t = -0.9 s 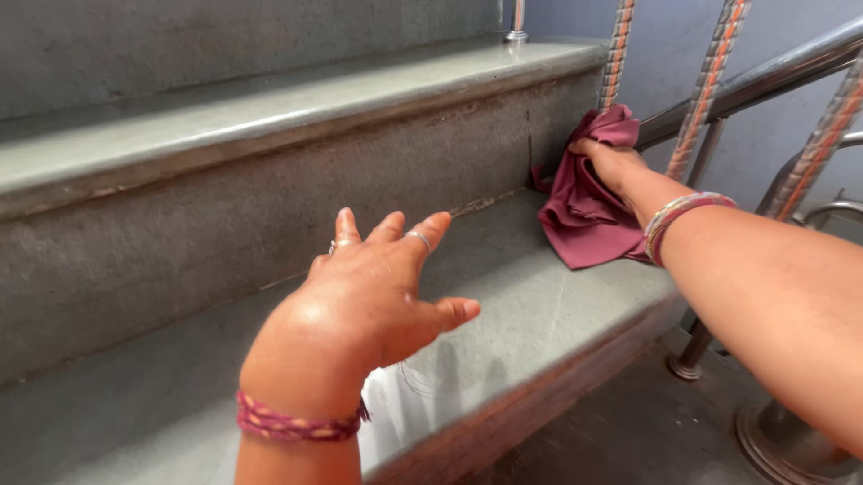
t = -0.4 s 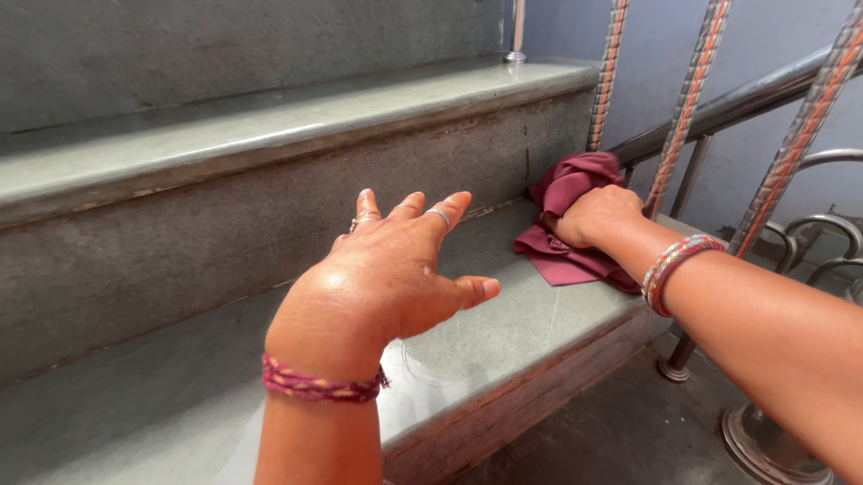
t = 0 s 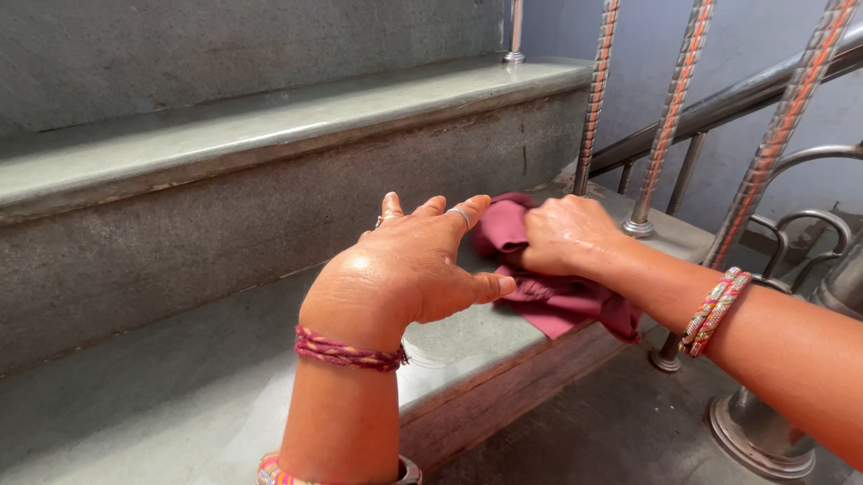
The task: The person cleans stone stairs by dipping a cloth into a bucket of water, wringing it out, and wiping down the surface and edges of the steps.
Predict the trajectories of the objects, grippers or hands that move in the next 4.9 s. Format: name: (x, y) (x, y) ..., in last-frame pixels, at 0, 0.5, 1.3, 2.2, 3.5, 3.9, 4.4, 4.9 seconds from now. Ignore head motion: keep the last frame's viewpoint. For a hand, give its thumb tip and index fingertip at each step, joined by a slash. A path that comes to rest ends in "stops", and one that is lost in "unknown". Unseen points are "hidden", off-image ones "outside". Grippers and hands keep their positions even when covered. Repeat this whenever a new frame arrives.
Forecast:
maroon cloth: (546, 269) (567, 134) (552, 198) (592, 174) (597, 177) (621, 229) (516, 221) (536, 250)
right hand: (524, 256)/(550, 249) (545, 152)/(608, 99) (530, 208)/(598, 172) (594, 172)/(630, 180) (588, 184)/(598, 180) (588, 207)/(597, 202) (515, 235)/(515, 215) (539, 267)/(536, 238)

